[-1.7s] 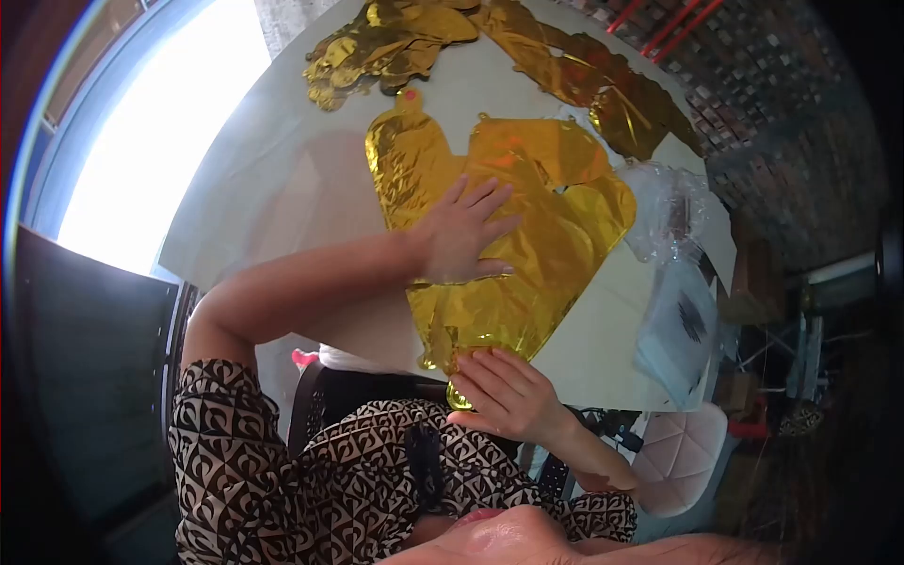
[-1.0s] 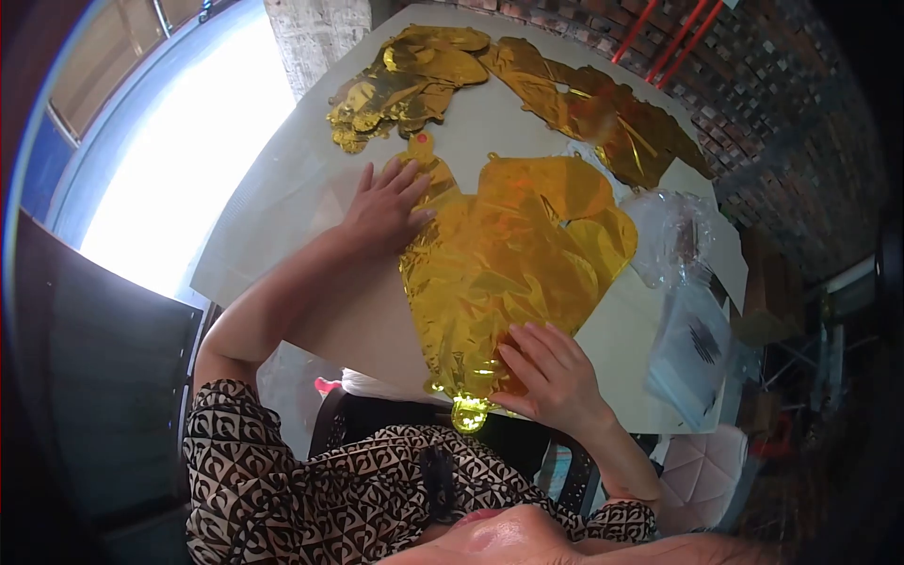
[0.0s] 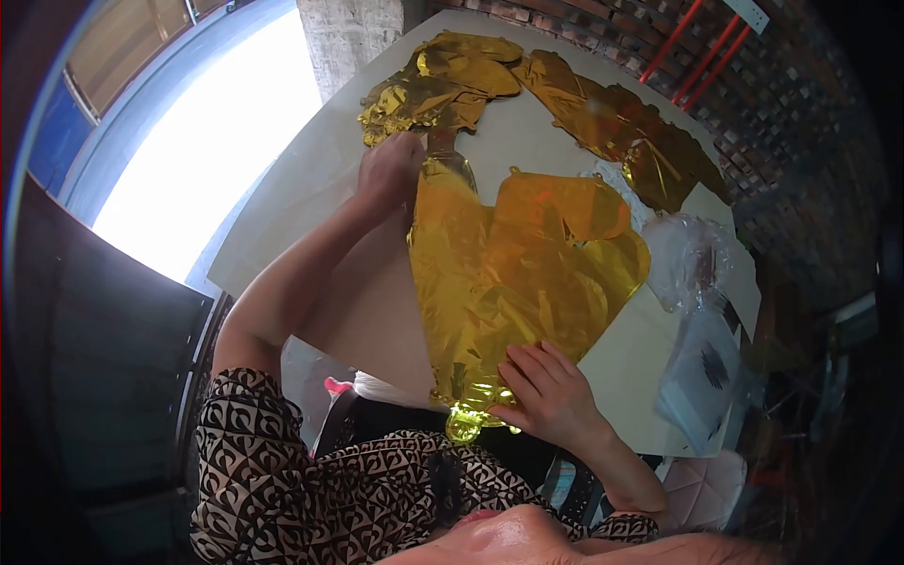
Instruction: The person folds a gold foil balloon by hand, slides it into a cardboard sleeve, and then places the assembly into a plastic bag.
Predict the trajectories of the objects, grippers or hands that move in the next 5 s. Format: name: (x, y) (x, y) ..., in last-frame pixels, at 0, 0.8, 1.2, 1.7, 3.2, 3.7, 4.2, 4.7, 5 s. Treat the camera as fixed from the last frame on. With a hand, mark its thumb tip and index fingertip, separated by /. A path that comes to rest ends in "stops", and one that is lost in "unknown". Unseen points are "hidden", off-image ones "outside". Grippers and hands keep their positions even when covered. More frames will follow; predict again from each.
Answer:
large gold foil balloon: (501, 280) (500, 272) (499, 260) (513, 256) (552, 273) stops
left hand: (418, 147)/(412, 151) (441, 144)/(430, 144) (443, 129)/(434, 119) (474, 320)/(490, 297) (647, 171)/(641, 167) (661, 192)/(658, 171) (647, 202)/(646, 192) (654, 181)/(648, 174) (661, 181)/(660, 164)

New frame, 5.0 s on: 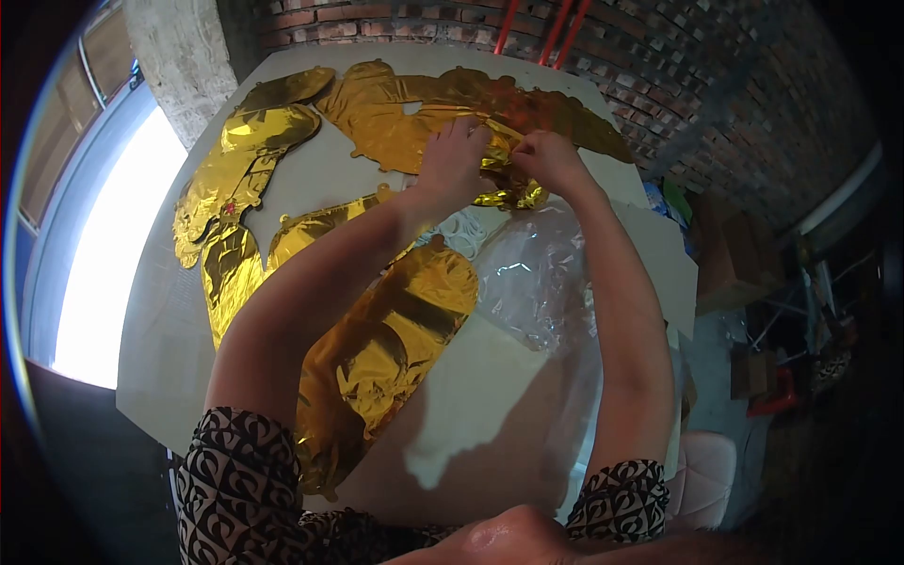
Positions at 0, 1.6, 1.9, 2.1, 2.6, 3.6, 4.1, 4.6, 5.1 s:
gold foil balloon: (503, 167) (607, 434) (533, 490) (534, 493) (543, 481) (330, 509) (318, 347) (282, 365) (276, 389)
left hand: (494, 177)/(488, 154) (635, 340)/(625, 338) (521, 455)/(511, 403) (498, 448)/(496, 421) (536, 510)/(529, 483) (280, 543)/(280, 525) (242, 406)/(228, 377) (256, 409)/(245, 385) (253, 401)/(241, 376)
right hand: (510, 164)/(515, 158) (475, 530)/(451, 538) (414, 537)/(395, 534) (417, 547)/(399, 542) (684, 450)/(674, 404) (479, 350)/(468, 259) (337, 195)/(332, 164) (292, 301)/(271, 266) (325, 500)/(307, 477)

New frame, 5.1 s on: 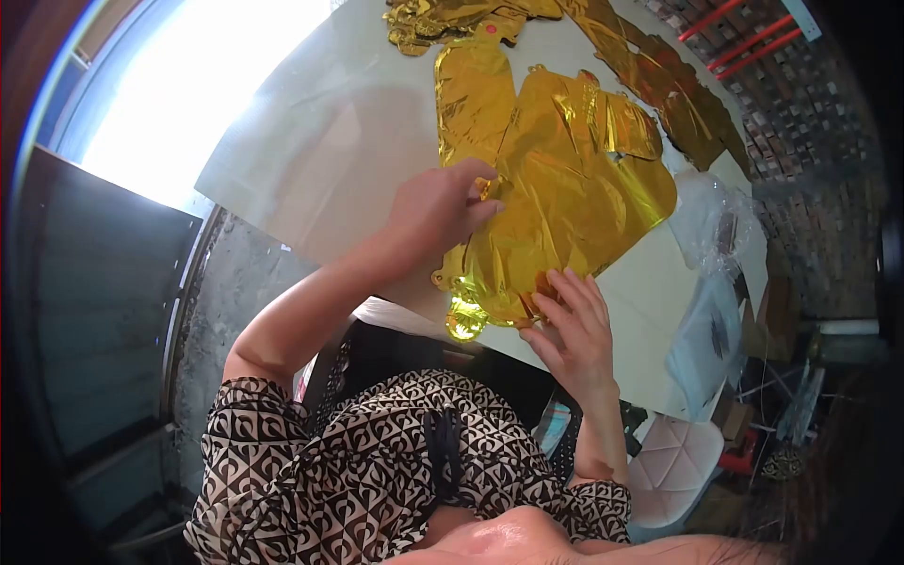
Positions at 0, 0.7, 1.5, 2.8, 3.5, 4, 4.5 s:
large gold foil balloon: (473, 127) (473, 127) (474, 116) (461, 137) (487, 139) (516, 176) (507, 184)
gold foil balloon: (562, 198) (555, 196) (589, 190) (601, 183) stops
left hand: (492, 205)/(483, 176) (427, 297)/(434, 274) (491, 218)/(509, 176) (452, 62)/(430, 66) (559, 58)/(544, 64) (604, 117)/(585, 114) (519, 166)/(535, 137)
right hand: (527, 333)/(538, 299) (529, 330)/(535, 303) (539, 322)/(557, 289) (492, 279)/(500, 235) (472, 302)/(468, 251) (471, 294)/(467, 229) (513, 276)/(519, 223)

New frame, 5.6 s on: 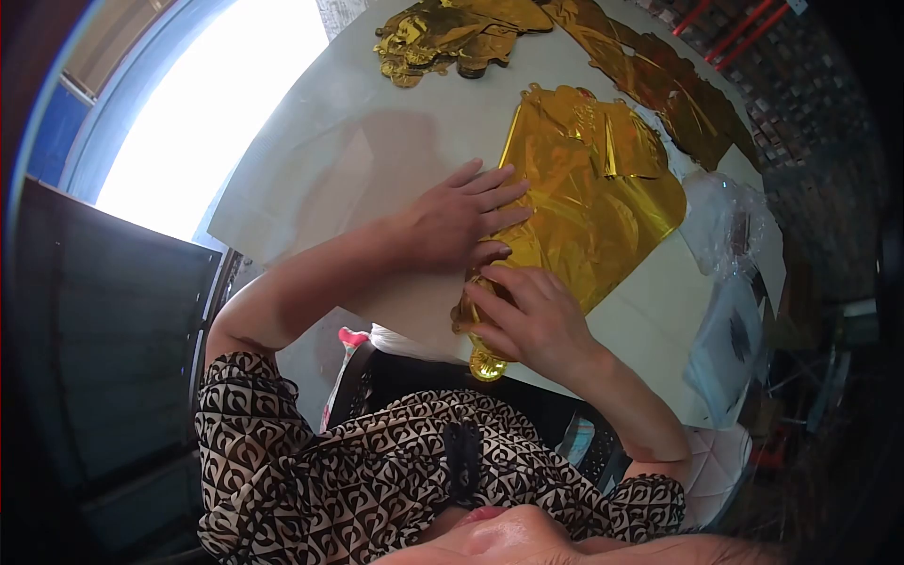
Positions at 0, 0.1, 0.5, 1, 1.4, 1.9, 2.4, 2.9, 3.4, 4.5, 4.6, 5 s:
large gold foil balloon: (525, 226) (524, 228) (533, 220) (521, 212) (524, 206) (522, 208) (509, 213) (509, 217) (513, 224) (514, 216) (513, 218) (512, 225)
gold foil balloon: (579, 219) (577, 216) (587, 218) (595, 212) (593, 212) (593, 213) (577, 208) (582, 210) (576, 214) (564, 239) (563, 238) (576, 229)
left hand: (501, 251)/(524, 210) (499, 250)/(523, 210) (499, 249)/(523, 205) (512, 197)/(535, 161) (518, 190)/(540, 152) (525, 185)/(545, 145) (525, 184)/(545, 144) unknown
right hand: (482, 331)/(478, 293) (476, 324)/(470, 292) (476, 329)/(467, 296) (477, 334)/(467, 296) (477, 338)/(469, 295) (475, 338)/(467, 292) (490, 336)/(476, 284) (507, 325)/(502, 264) (569, 267)/(580, 218) (554, 202)/(568, 170) (556, 200)/(571, 175) (668, 208)/(676, 216)

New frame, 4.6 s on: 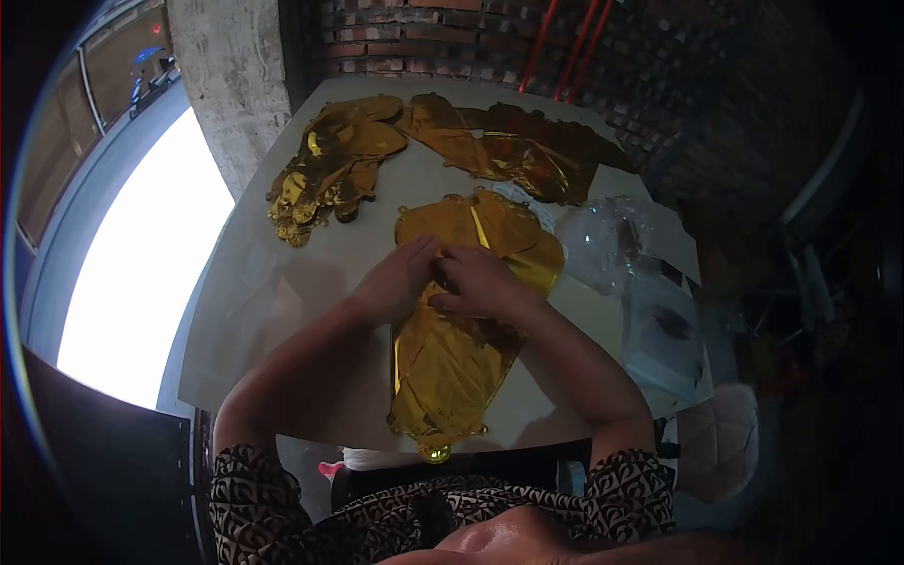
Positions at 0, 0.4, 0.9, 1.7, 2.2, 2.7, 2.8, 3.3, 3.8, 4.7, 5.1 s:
large gold foil balloon: (410, 328) (411, 334) (412, 337) (454, 286) (449, 284) (445, 304) (446, 314) (445, 326) stops
gold foil balloon: (455, 328) (465, 316) (463, 321) (441, 356) (439, 360) (438, 368) stops
left hand: (430, 277)/(436, 243) (428, 274)/(435, 259) (436, 283)/(436, 259) (433, 281)/(443, 257) (435, 285)/(443, 254) (425, 288)/(437, 258) (425, 287)/(434, 255) (425, 278)/(432, 246) (418, 261)/(421, 232) (454, 251)/(449, 247) (462, 239)/(463, 230)
right hand: (440, 300)/(447, 274) (538, 261)/(552, 263) (536, 254)/(544, 273) (501, 251)/(502, 243) (465, 259)/(475, 229) (445, 271)/(455, 237) (443, 275)/(452, 242) (438, 274)/(445, 241) (430, 284)/(441, 246) stops

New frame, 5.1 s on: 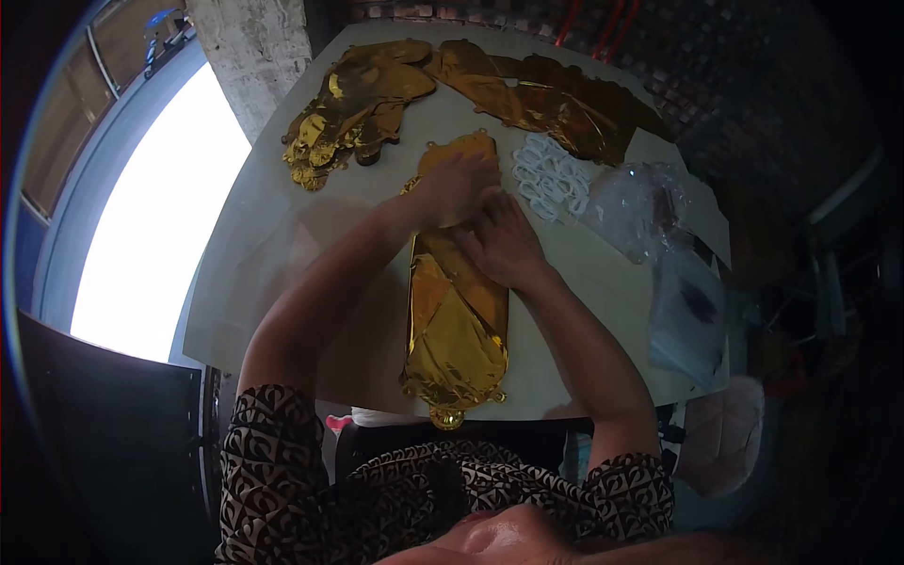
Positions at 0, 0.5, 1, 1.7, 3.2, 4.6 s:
large gold foil balloon: (463, 280) (462, 274) (462, 273) (458, 250) (454, 298) (468, 286)
gold foil balloon: (452, 328) (452, 328) (452, 331) (457, 356) (447, 347) (451, 331)
left hand: (492, 188)/(493, 179) (496, 182)/(499, 172) (480, 151)/(481, 131) (475, 330)/(490, 305) (497, 271)/(504, 246) (487, 247)/(493, 210)
right hand: (459, 236)/(465, 201) (458, 233)/(468, 191) (457, 234)/(468, 194) (456, 234)/(470, 193) (489, 342)/(494, 291) (495, 227)/(492, 185)

